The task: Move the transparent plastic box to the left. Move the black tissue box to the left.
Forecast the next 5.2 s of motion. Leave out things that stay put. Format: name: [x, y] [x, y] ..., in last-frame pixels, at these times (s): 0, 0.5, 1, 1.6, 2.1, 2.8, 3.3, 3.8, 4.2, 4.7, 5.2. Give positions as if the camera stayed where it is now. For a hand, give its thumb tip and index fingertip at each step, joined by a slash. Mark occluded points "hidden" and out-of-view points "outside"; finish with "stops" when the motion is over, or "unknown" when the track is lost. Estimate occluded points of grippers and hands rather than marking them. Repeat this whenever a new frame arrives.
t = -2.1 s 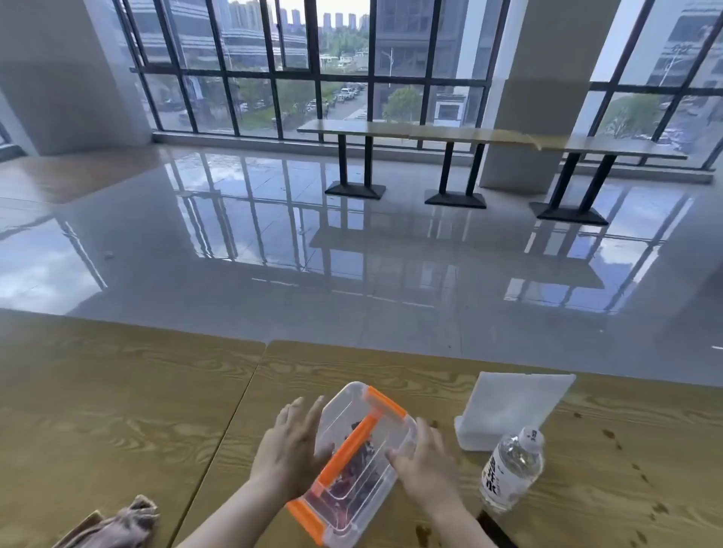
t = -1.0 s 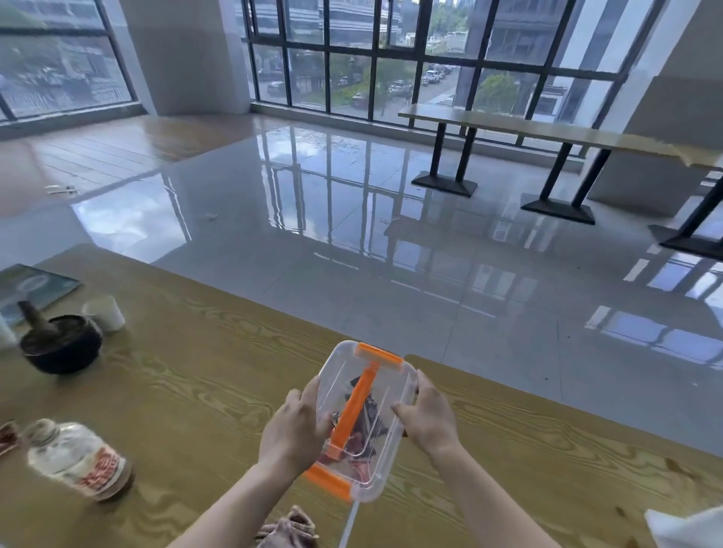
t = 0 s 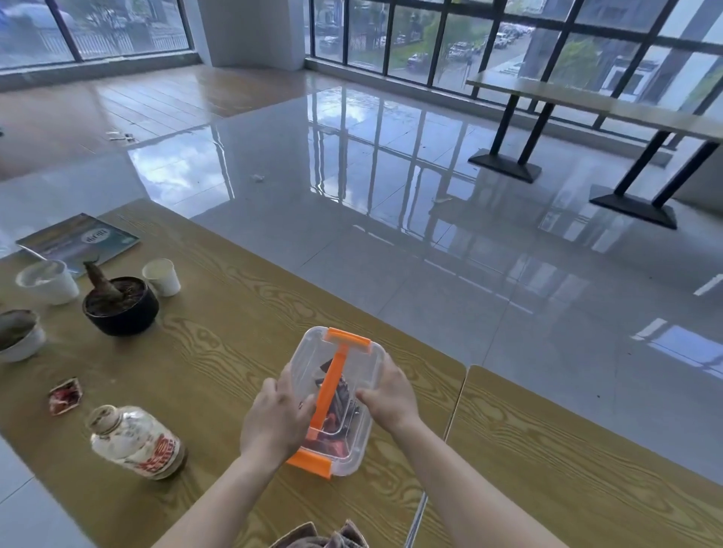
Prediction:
black tissue box: outside outside outside outside outside outside outside outside outside [459, 417] [412, 361]
left hand: [310, 390]/[288, 366] [335, 393]/[314, 352] [430, 438]/[415, 379] outside/[605, 515] outside outside outside outside outside [447, 411]/[478, 381] [400, 336]/[427, 319]
right hand: [352, 393]/[369, 347] [373, 390]/[396, 357] [457, 437]/[481, 392] outside outside outside outside outside outside [504, 465]/[514, 430] [436, 374]/[449, 353]

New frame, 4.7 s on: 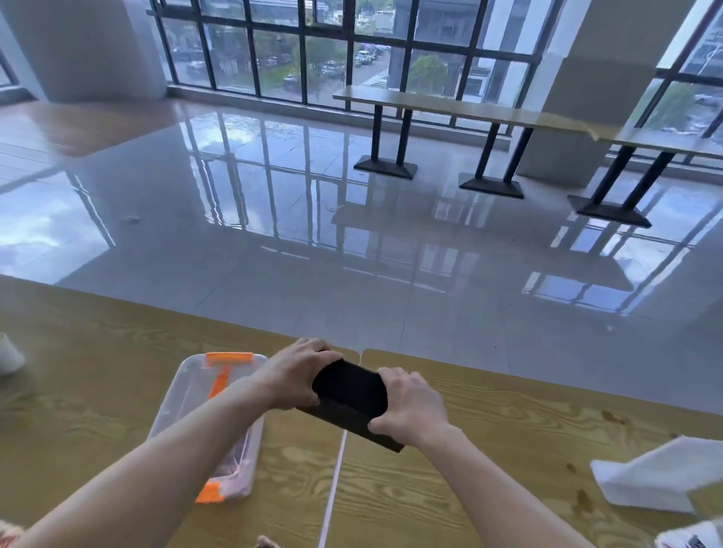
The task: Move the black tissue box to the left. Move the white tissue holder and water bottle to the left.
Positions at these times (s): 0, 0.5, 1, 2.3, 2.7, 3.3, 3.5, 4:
black tissue box: [351, 398] [307, 358] [300, 363] [293, 348] stops
white tissue holder: [661, 475] [661, 475] [661, 475] [661, 475] [661, 475] [661, 475] [657, 456] [647, 460]
left hand: [321, 393]/[344, 358] [278, 340]/[301, 318] [270, 341]/[289, 319] [455, 454]/[469, 414] [593, 494]/[606, 449] [691, 461]/[679, 415] [691, 457]/[680, 428] [670, 434]/[669, 440]
right hand: [372, 422]/[378, 390] [316, 365]/[326, 343] [300, 366]/[318, 332] [530, 492]/[553, 457] outside/[704, 529] outside outside outside

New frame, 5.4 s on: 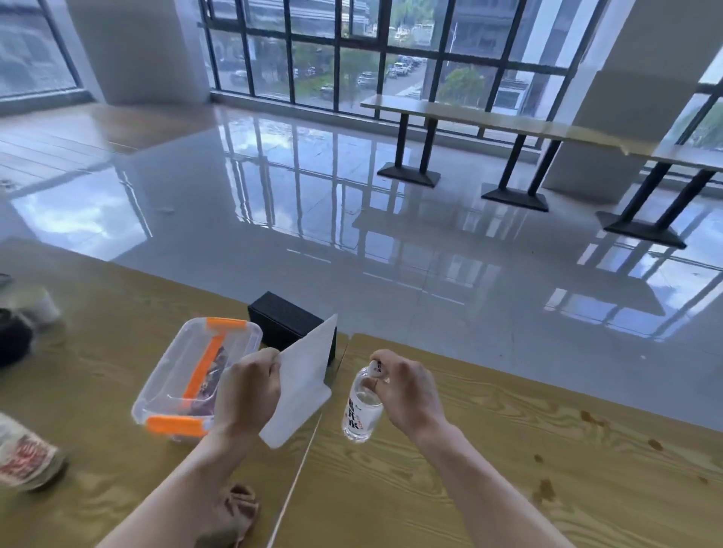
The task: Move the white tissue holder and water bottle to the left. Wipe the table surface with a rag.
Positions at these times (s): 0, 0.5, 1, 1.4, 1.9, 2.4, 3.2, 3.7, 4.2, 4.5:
white tissue holder: [300, 382] [284, 379] [284, 378] [281, 378] [272, 376] stops
clear water bottle with white label: [364, 404] [324, 391] [320, 392] [321, 390] [320, 384] stops
pinkish-brown rag: [234, 514] [234, 514] [234, 514] [234, 514] [234, 514] [222, 520] outside outside outside outside
left hand: [273, 363]/[277, 378] [249, 372]/[252, 383] [256, 380]/[249, 357] [253, 384]/[241, 354] [229, 448]/[225, 419] [218, 539]/[217, 485] outside/[427, 525] outside/[417, 532] outside outside/[451, 546]
right hand: [363, 376]/[375, 368] [319, 362]/[328, 355] [308, 366]/[314, 347] [311, 361]/[316, 335] [329, 399]/[331, 375] [313, 489]/[313, 469] [456, 545]/outside outside outside outside

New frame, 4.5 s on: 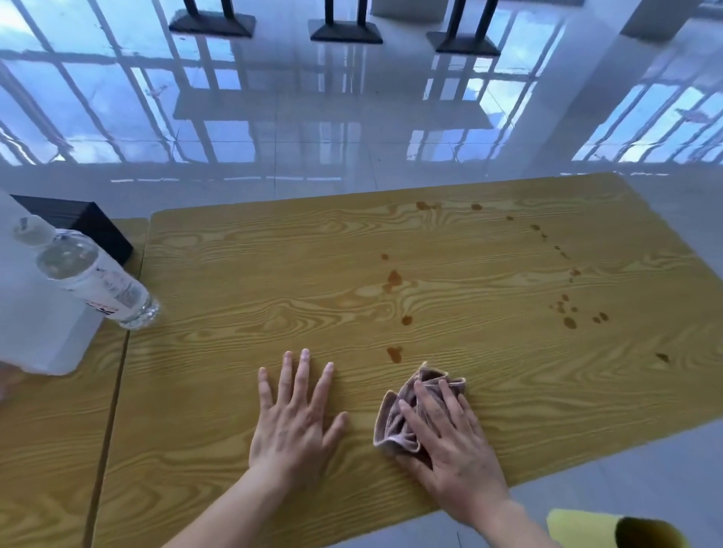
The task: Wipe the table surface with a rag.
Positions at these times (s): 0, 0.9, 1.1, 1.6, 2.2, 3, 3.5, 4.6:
pinkish-brown rag: [416, 409] [429, 401] [442, 354] [394, 365] [417, 376] [577, 361] [628, 337] [599, 359]
left hand: [343, 414]/[324, 367] [347, 413]/[327, 366] [346, 412]/[326, 365] [345, 413]/[326, 366] [348, 408]/[327, 370] [498, 362]/[480, 321] [521, 338]/[492, 300] [523, 336]/[494, 299]
right hand: [399, 454]/[407, 401] [417, 444]/[415, 398] [408, 371]/[424, 344] [362, 390]/[369, 354] [403, 411]/[393, 377] [544, 370]/[549, 346] [595, 341]/[598, 323] [579, 384]/[573, 354]

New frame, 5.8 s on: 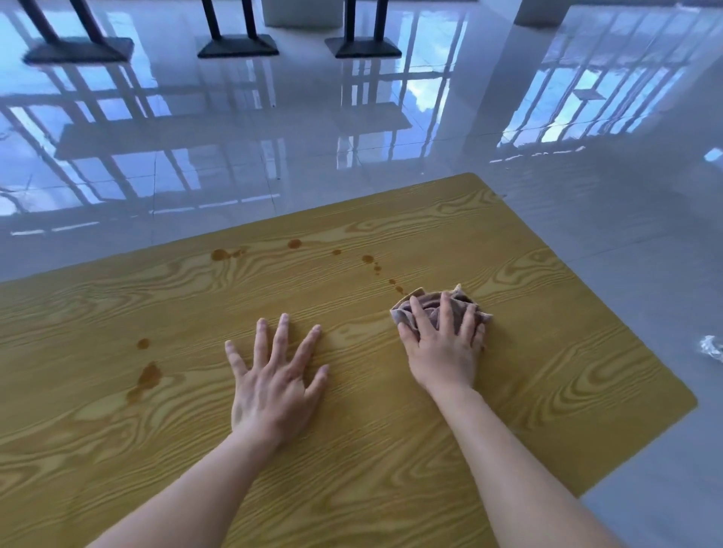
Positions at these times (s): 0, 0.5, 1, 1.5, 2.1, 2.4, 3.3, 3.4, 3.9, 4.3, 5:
pinkish-brown rag: [438, 312] [441, 293] [422, 270] [413, 281] [386, 276] [409, 243] [377, 262] [368, 239] [393, 215] [386, 247] [349, 252]
left hand: [327, 364]/[315, 322] [326, 364]/[315, 322] [326, 365]/[316, 323] [328, 361]/[314, 325] [336, 332]/[316, 296] [336, 328]/[316, 292] [333, 330]/[313, 299] [333, 331]/[313, 302] [332, 330]/[312, 301] [327, 328]/[310, 295] [286, 324]/[271, 297]
right hand: [401, 323]/[414, 300] [406, 300]/[417, 280] [390, 280]/[399, 261] [384, 294]/[388, 270] [366, 301]/[362, 276] [383, 249]/[388, 233] [362, 286]/[358, 261] [339, 249]/[343, 233] [362, 221]/[368, 209] [367, 264]/[364, 244] [331, 275]/[331, 253]

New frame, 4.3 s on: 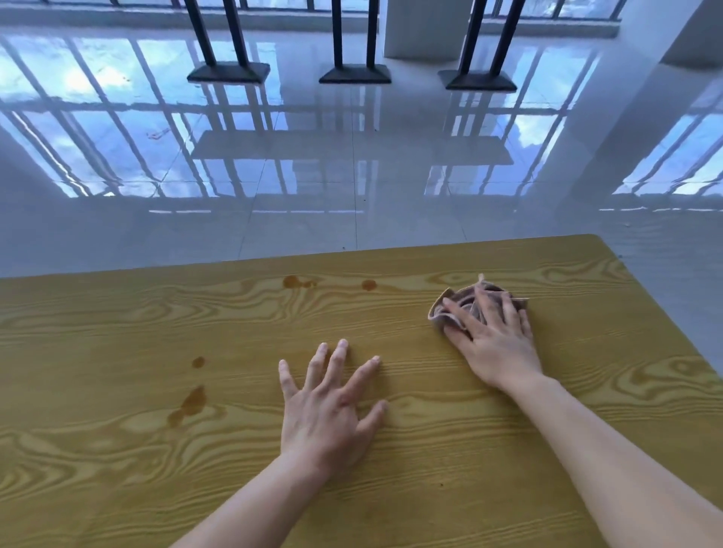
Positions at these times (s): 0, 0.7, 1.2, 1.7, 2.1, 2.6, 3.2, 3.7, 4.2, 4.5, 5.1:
pinkish-brown rag: [476, 307] [430, 305] [416, 270] [351, 278] [362, 285] [351, 344] [291, 376] [341, 291] [334, 305] [297, 294] [215, 317]
left hand: [386, 394]/[375, 346] [341, 375]/[333, 336] [342, 376]/[334, 331] [339, 375]/[329, 331] [341, 372]/[331, 330] [151, 430]/[135, 383] [95, 447]/[70, 401] [106, 438]/[81, 392] [102, 443]/[77, 397] [99, 446]/[72, 401] [104, 442]/[77, 396]
right hand: [448, 323]/[449, 297] [403, 328]/[408, 299] [389, 280]/[393, 261] [337, 299]/[330, 278] [342, 307]/[339, 281] [324, 378]/[324, 346] [274, 416]/[267, 377] [313, 306]/[322, 282] [308, 326]/[316, 302] [267, 314]/[273, 295] [197, 345]/[192, 319]

